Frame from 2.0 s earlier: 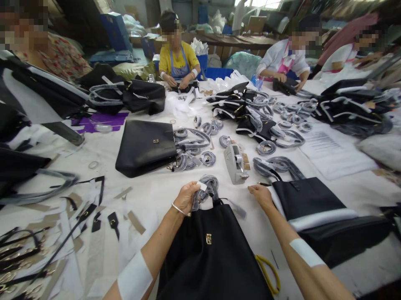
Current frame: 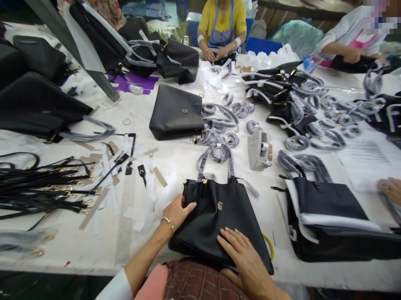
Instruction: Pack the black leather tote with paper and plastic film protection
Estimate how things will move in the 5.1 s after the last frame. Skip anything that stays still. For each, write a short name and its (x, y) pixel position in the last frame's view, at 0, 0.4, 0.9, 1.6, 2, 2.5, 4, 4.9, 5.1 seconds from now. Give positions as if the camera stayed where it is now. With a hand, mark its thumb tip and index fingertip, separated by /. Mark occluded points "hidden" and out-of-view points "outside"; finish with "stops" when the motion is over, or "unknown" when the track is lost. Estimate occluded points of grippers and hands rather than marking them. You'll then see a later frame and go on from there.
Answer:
black leather tote bag: (219, 221) (213, 221) (217, 228) (210, 220) (212, 221) (211, 219) (211, 220) (209, 232) (216, 212)
left hand: (193, 203)/(185, 205) (181, 193)/(185, 201) (217, 228)/(218, 223) (212, 222)/(217, 212) (210, 219)/(217, 214) (208, 212)/(210, 216) (172, 221)/(172, 219) (184, 234)/(185, 233) outside/(269, 287)
right hand: (227, 265)/(217, 238) (225, 271)/(213, 243) (207, 172)/(209, 179) (203, 170)/(203, 171) (220, 217)/(217, 224) unknown

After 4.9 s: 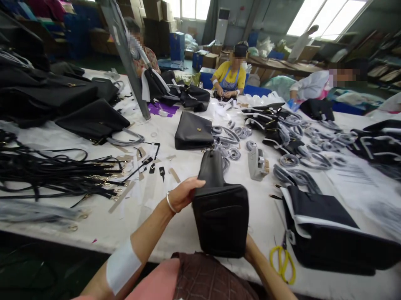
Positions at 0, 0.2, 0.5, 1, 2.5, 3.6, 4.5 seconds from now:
black leather tote bag: (219, 208) (222, 208) (218, 207) (215, 208) (213, 215) (219, 214) (213, 212)
left hand: (208, 185)/(207, 191) (259, 208)/(256, 207) (196, 203)/(196, 203) (192, 196)/(191, 198) (197, 182)/(193, 183) (184, 204)/(183, 197) (201, 205)/(196, 202)
right hand: (233, 222)/(225, 220) (234, 230)/(227, 228) (274, 249)/(272, 251) (240, 204)/(239, 205) (236, 192)/(237, 198) (259, 230)/(259, 218) (237, 205)/(238, 215)

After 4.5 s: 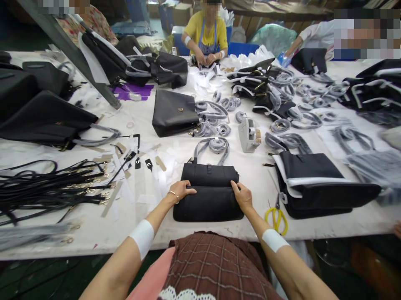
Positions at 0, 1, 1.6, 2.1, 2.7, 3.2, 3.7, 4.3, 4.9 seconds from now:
black leather tote bag: (209, 193) (215, 199) (215, 197) (216, 197) (213, 195) (214, 199) (213, 198) (211, 195) (215, 195)
left hand: (195, 190)/(189, 188) (191, 194)/(185, 191) (193, 192)/(187, 183) (195, 173)/(192, 171) (193, 173)/(190, 173) (191, 187)/(187, 185) (209, 208)/(213, 193) (210, 206)/(213, 192) (211, 205)/(215, 191)
right hand: (231, 182)/(233, 190) (243, 190)/(242, 198) (237, 179)/(239, 184) (240, 176)/(239, 181) (222, 182)/(222, 172) (224, 188)/(225, 177) (225, 186)/(225, 176) (246, 206)/(248, 206) (249, 207)/(246, 212)

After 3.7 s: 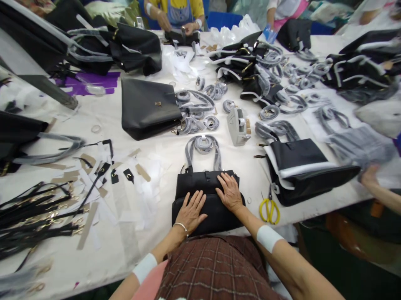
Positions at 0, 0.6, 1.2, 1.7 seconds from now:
right hand: (219, 188)/(218, 176) (242, 204)/(244, 203) (246, 207)/(243, 211) (226, 202)/(227, 189)

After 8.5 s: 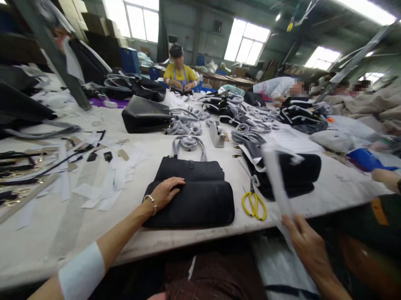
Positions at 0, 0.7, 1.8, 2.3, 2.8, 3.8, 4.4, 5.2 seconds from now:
white paper roll: (277, 185) (190, 175) (186, 174) (177, 174) (181, 182) (175, 180) (177, 177) (181, 179)
clear plastic film strip: (289, 238) (214, 178) (216, 177) (198, 175) (196, 181) (202, 180) (226, 179) (224, 181)
left hand: (179, 189)/(185, 185) (158, 167)/(160, 170) (156, 168)/(158, 169) (143, 169)/(149, 169) (110, 172)/(117, 178) (137, 186)/(140, 178) (146, 182)/(138, 183) (141, 172)/(144, 174)
right hand: (276, 215)/(276, 209) (219, 179)/(216, 175) (220, 171)/(220, 161) (199, 176)/(196, 172) (198, 184)/(198, 177) stops

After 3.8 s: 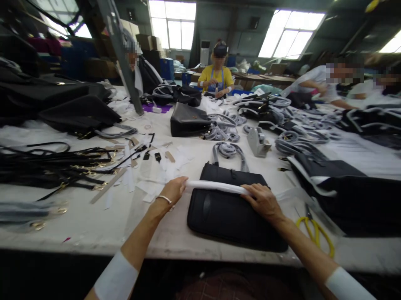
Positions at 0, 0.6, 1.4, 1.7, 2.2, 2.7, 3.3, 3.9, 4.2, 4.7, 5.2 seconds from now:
white paper roll: (219, 187) (221, 184) (225, 186) (225, 186) (225, 185) (228, 185) (227, 186) (227, 184) (228, 184) hidden hidden
clear plastic film strip: (251, 193) (280, 196) (278, 198) (243, 190) (245, 190) (246, 189) (228, 186) (221, 183) (220, 183) (174, 190) (173, 188)
left hand: (186, 188)/(188, 180) (193, 184)/(186, 185) (187, 174)/(189, 176) (138, 174)/(139, 175) (190, 180)/(197, 173) (196, 178)/(197, 179) (156, 181)/(155, 183) (226, 200)/(221, 190) (226, 197)/(215, 187) stops
right hand: (242, 194)/(242, 187) (242, 193)/(244, 183) (244, 194)/(242, 186) (243, 193)/(243, 186) (244, 192)/(243, 186) (242, 193)/(244, 183) (244, 192)/(242, 186) (246, 190)/(243, 185) (245, 190)/(241, 188) (259, 200)/(261, 198) (269, 201)/(272, 203)

